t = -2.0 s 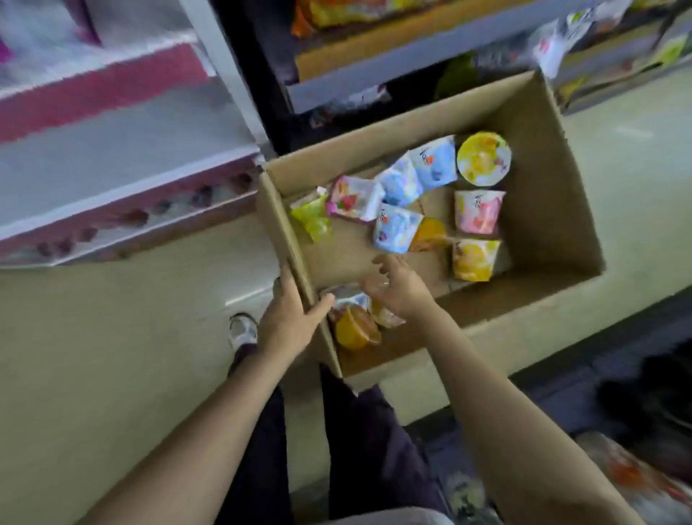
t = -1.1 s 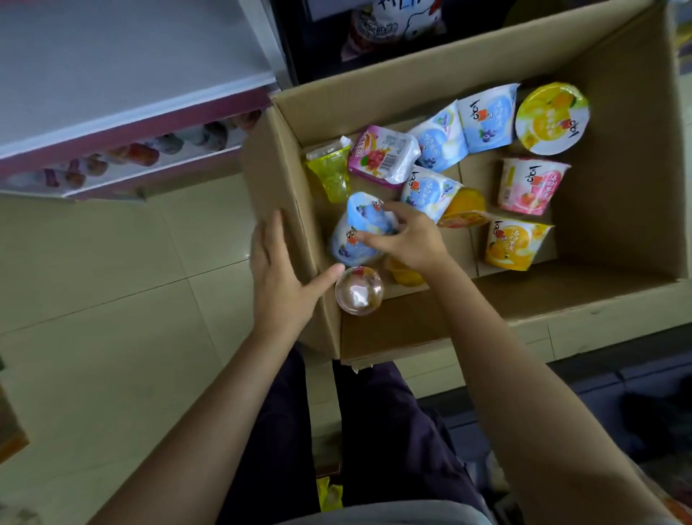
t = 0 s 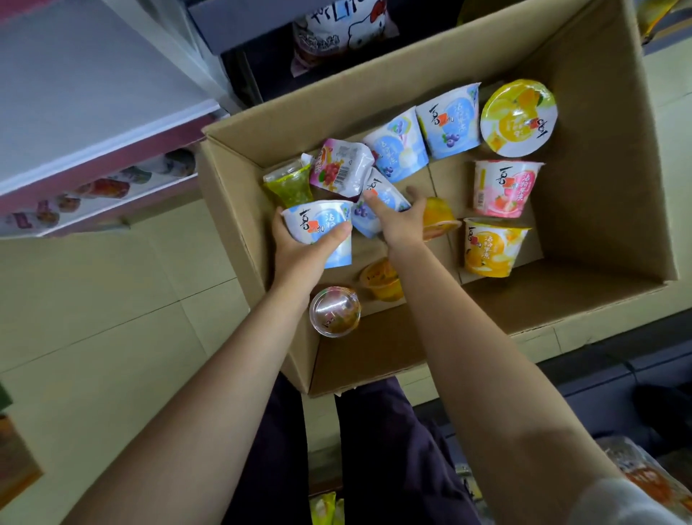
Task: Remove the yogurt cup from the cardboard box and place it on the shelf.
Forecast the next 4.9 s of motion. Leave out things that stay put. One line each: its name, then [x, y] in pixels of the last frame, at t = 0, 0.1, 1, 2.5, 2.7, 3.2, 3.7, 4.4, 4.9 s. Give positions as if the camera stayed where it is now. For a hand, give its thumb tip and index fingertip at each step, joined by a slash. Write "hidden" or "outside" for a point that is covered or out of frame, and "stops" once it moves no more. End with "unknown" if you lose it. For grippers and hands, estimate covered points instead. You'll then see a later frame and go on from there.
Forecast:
pink spouted jelly pouch: [343, 167] [343, 167] [343, 167] [343, 167] [343, 167] [343, 167] [343, 167] [343, 167] [344, 193]

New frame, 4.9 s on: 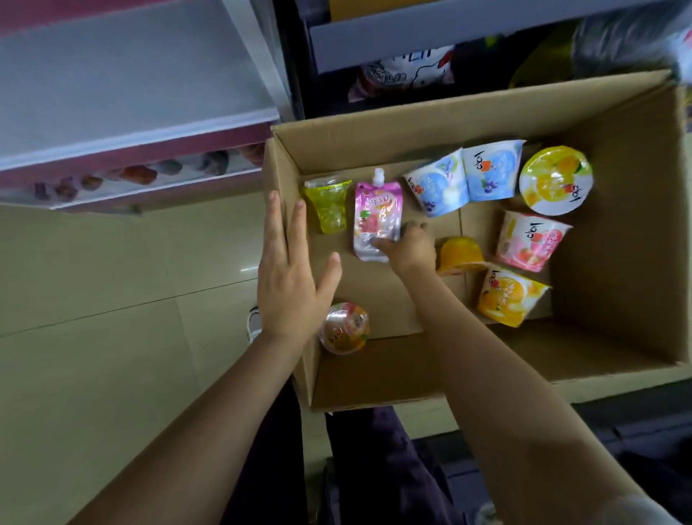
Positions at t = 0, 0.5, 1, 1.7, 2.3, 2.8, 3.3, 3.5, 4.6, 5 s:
pink spouted jelly pouch: [377, 219] [378, 238] [169, 155] outside outside outside stops
clear orange jelly cup: [344, 328] [344, 328] [344, 328] [344, 328] [344, 328] [344, 328] [344, 328] [342, 332] [236, 229] [236, 244]
left hand: [332, 248]/[297, 204] [335, 249]/[299, 203] [113, 201]/[99, 152] outside outside outside [309, 340]/[280, 289] [305, 339]/[284, 292] [258, 213]/[234, 194] [249, 230]/[238, 227]
right hand: [373, 239]/[396, 236] [372, 257]/[383, 272] [120, 206]/[148, 112] outside outside outside [340, 299]/[350, 279] [354, 315]/[355, 308] [303, 215]/[311, 218] [313, 211]/[335, 210]

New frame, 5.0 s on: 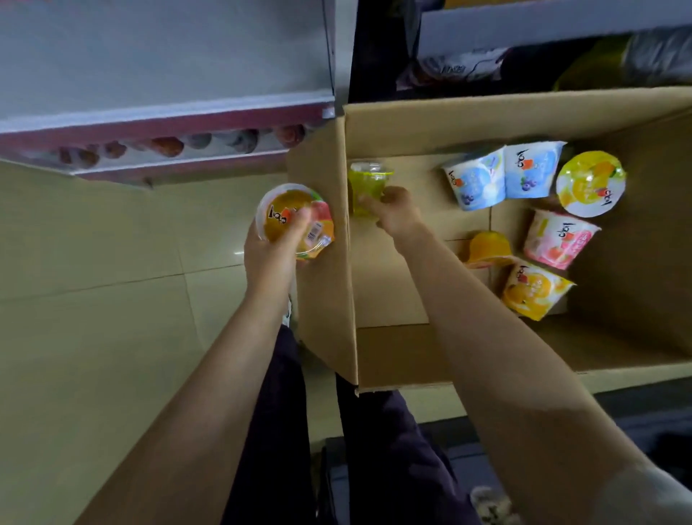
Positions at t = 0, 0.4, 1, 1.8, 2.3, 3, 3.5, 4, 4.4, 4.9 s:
clear orange jelly cup: [294, 222] [295, 230] [142, 217] hidden hidden hidden hidden hidden hidden hidden
green jelly cup: [368, 186] [369, 186] [325, 108] hidden hidden hidden hidden hidden hidden hidden
left hand: [308, 209]/[290, 206] [307, 216]/[290, 214] [169, 145]/[174, 127] unknown
right hand: [355, 197]/[373, 197] [352, 202]/[374, 206] [293, 216]/[353, 129] unknown

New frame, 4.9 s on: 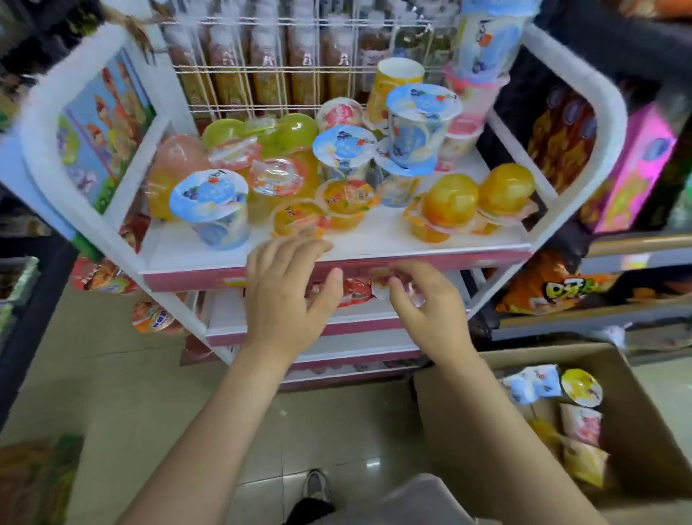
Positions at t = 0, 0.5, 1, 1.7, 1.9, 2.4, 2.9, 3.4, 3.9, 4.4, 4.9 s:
blue yogurt cup: [519, 388] [519, 388] [510, 389] [541, 396] [532, 393] [507, 391] [499, 392] [516, 366] [326, 236] [183, 125] [173, 130]
blue yogurt cup: [544, 380] [544, 380] [544, 380] [544, 380] [544, 380] [536, 379] [527, 386] [577, 369] [417, 230] [287, 113] [272, 119]
left hand: [332, 264]/[327, 244] [524, 395]/[515, 363] [513, 386]/[504, 349] [541, 388]/[514, 387] [545, 383]/[511, 384] [519, 377]/[493, 381] [508, 378]/[488, 381] [526, 346]/[495, 344] [335, 215]/[304, 197] [208, 123]/[155, 103] [200, 151]/[135, 114]
right hand: [396, 278]/[391, 265] [553, 409]/[561, 399] [507, 404]/[517, 402] [534, 408]/[536, 406] [539, 404]/[535, 401] [529, 383]/[549, 386] [519, 389]/[524, 392] [563, 370]/[573, 356] [396, 239]/[422, 203] [262, 124]/[302, 105] [274, 130]/[300, 114]

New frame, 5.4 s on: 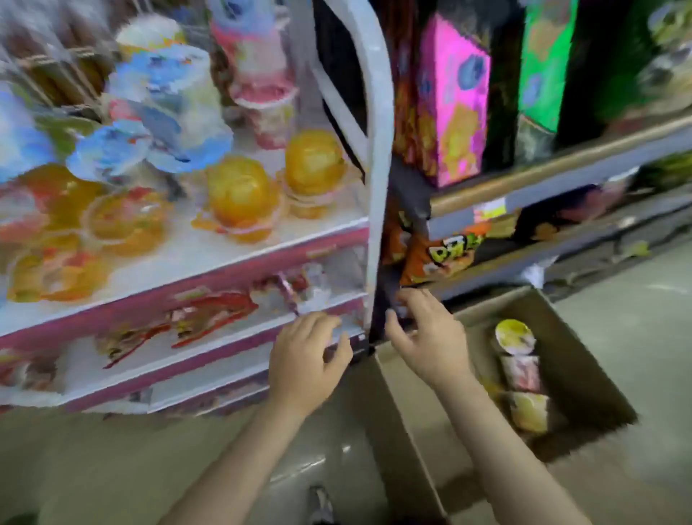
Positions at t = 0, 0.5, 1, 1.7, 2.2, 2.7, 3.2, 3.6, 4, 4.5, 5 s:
pink yogurt cup: [521, 372] [520, 367] [515, 371] [469, 384] [461, 369] [337, 343] outside outside outside stops
yellow-orange yogurt cup: [530, 411] [530, 411] [530, 411] [520, 401] [522, 368] [426, 347] [11, 166] outside [44, 100] [60, 105] [60, 105]
left hand: [343, 333]/[339, 325] [477, 354]/[458, 316] [499, 360]/[485, 329] [490, 371]/[459, 358] [473, 347]/[451, 341] [309, 326]/[307, 294] outside outside outside outside [438, 364]/[427, 328]
right hand: [388, 312]/[393, 303] [510, 374]/[534, 363] [506, 368]/[527, 368] [504, 392]/[528, 390] [508, 361]/[537, 344] [414, 331]/[460, 280] outside/[64, 93] outside/[24, 66] [22, 136]/[46, 84] [27, 183]/[28, 102] [474, 356]/[492, 339]

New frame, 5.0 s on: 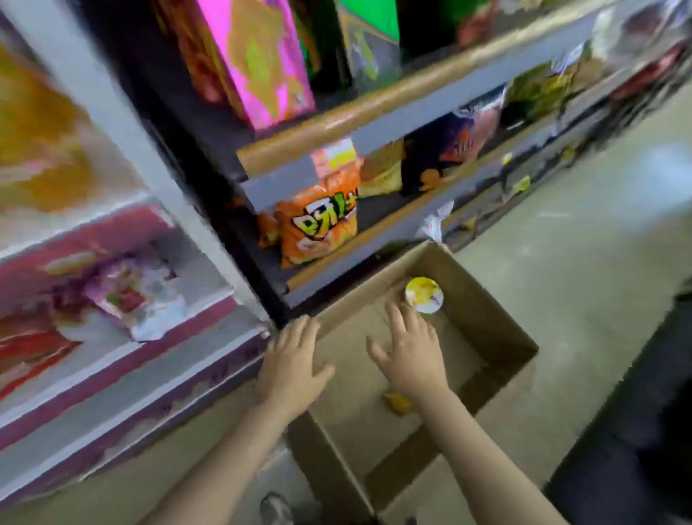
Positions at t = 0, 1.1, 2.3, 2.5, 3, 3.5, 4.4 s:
yellow-orange yogurt cup: [424, 294] [415, 310] [353, 362] [334, 367] outside hidden outside
clear orange jelly cup: [408, 358] [408, 358] [395, 358] [382, 362] [55, 484] hidden outside
left hand: [333, 354]/[317, 314] [405, 332]/[378, 297] [369, 351]/[347, 350] [352, 354]/[330, 350] outside/[24, 397] unknown
right hand: [370, 336]/[390, 309] [408, 307]/[414, 298] [392, 355]/[405, 335] [382, 356]/[389, 337] [23, 464]/[139, 330] unknown

